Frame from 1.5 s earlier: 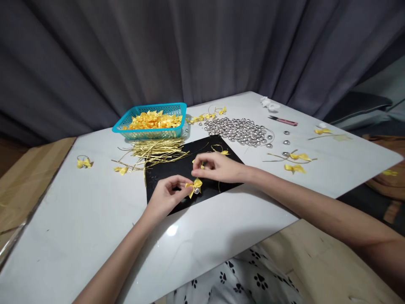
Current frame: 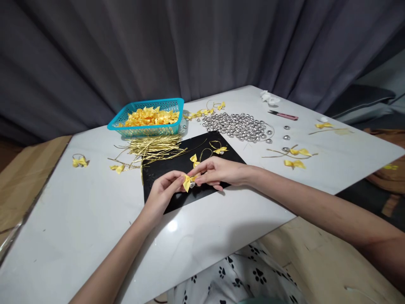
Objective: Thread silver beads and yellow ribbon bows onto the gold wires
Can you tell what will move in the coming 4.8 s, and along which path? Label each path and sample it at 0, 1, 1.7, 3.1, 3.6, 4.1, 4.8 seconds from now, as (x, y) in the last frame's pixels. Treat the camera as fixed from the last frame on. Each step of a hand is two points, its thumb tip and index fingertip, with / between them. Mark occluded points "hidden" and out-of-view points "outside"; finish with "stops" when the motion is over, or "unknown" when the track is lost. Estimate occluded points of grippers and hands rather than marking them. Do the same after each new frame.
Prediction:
left hand: (188, 176)/(188, 180) (189, 177)/(191, 178) (189, 176)/(184, 175) (189, 178)/(185, 178) (195, 188)/(193, 185) (189, 180)/(187, 179) (188, 178)/(186, 177)
right hand: (195, 182)/(186, 180) (188, 173)/(193, 172) (189, 173)/(192, 175) (192, 177)/(200, 175) (190, 161)/(195, 165) (190, 169)/(195, 173) (188, 184)/(188, 176)

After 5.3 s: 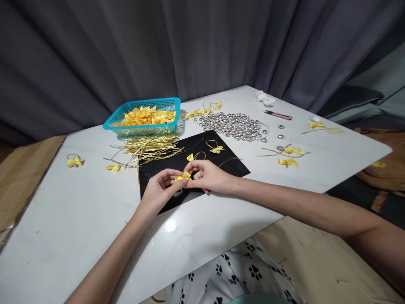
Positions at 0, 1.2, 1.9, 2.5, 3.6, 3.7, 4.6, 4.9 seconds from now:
left hand: (190, 181)/(183, 176) (183, 173)/(183, 175) (183, 177)/(178, 173) (185, 176)/(180, 175) stops
right hand: (182, 188)/(186, 177) (179, 182)/(184, 176) (183, 180)/(182, 169) (181, 175)/(183, 177) (184, 172)/(185, 175) (184, 170)/(185, 174) (182, 173)/(183, 172) (182, 177)/(183, 171)

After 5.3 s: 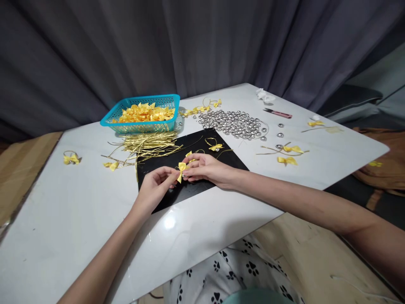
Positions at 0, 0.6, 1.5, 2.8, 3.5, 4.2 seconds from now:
left hand: (185, 173)/(180, 176) (184, 177)/(174, 177) (176, 169)/(173, 168) (181, 172)/(176, 167) (182, 174)/(177, 174) (179, 172)/(175, 166)
right hand: (182, 174)/(183, 164) (183, 174)/(183, 166) (183, 167)/(185, 171) (185, 164)/(187, 167) (182, 175)/(182, 165) (186, 166)/(184, 162)

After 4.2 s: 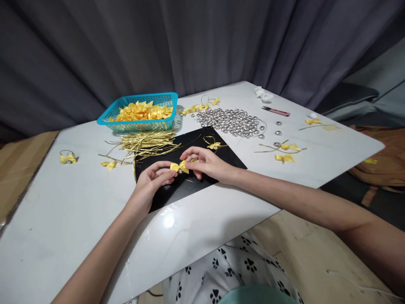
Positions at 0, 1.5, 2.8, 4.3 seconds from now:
left hand: (177, 170)/(173, 165) (178, 171)/(178, 176) (178, 172)/(178, 175) (183, 172)/(181, 166)
right hand: (184, 164)/(182, 160) (182, 172)/(183, 162) (181, 166)/(180, 161) (182, 173)/(186, 172)

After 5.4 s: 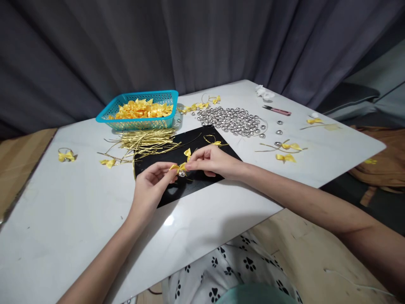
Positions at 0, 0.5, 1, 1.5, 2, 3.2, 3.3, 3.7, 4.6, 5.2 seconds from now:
yellow ribbon bow with silver bead and gold wire loop: (180, 170) (177, 166) (188, 177) (182, 170) (180, 173) (185, 169) (185, 169) (187, 174) (188, 174) (181, 169)
left hand: (180, 168)/(176, 166) (183, 171)/(178, 167) (188, 178)/(186, 179) (179, 173)/(176, 173) (177, 183)/(178, 188) (183, 171)/(181, 173) (182, 171)/(181, 174) (183, 174)/(180, 182) (184, 175)/(180, 185) (177, 170)/(172, 180)
right hand: (183, 168)/(187, 171) (180, 170)/(184, 170) (184, 166)/(190, 166) (186, 162)/(192, 164) (184, 158)/(197, 159) (185, 170)/(189, 173) (185, 170)/(189, 174) (183, 167)/(188, 169) (192, 160)/(194, 164) (184, 174)/(190, 177)

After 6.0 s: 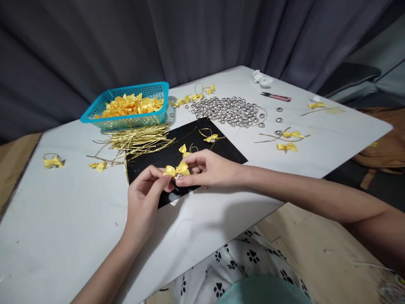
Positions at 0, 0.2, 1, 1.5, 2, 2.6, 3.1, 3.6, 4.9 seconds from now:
left hand: (169, 174)/(166, 184) (169, 173)/(165, 184) (168, 171)/(169, 181) (170, 168)/(172, 175) (169, 167)/(173, 172) (181, 173)/(175, 167) (179, 173)/(179, 174) (172, 173)/(172, 172) (172, 173)/(170, 173)
right hand: (176, 189)/(184, 181) (175, 188)/(182, 182) (178, 178)/(190, 179) (178, 175)/(186, 178) (181, 177)/(188, 182) (181, 175)/(187, 180) (186, 175)/(193, 182) (190, 175)/(199, 183) (177, 172)/(180, 176)

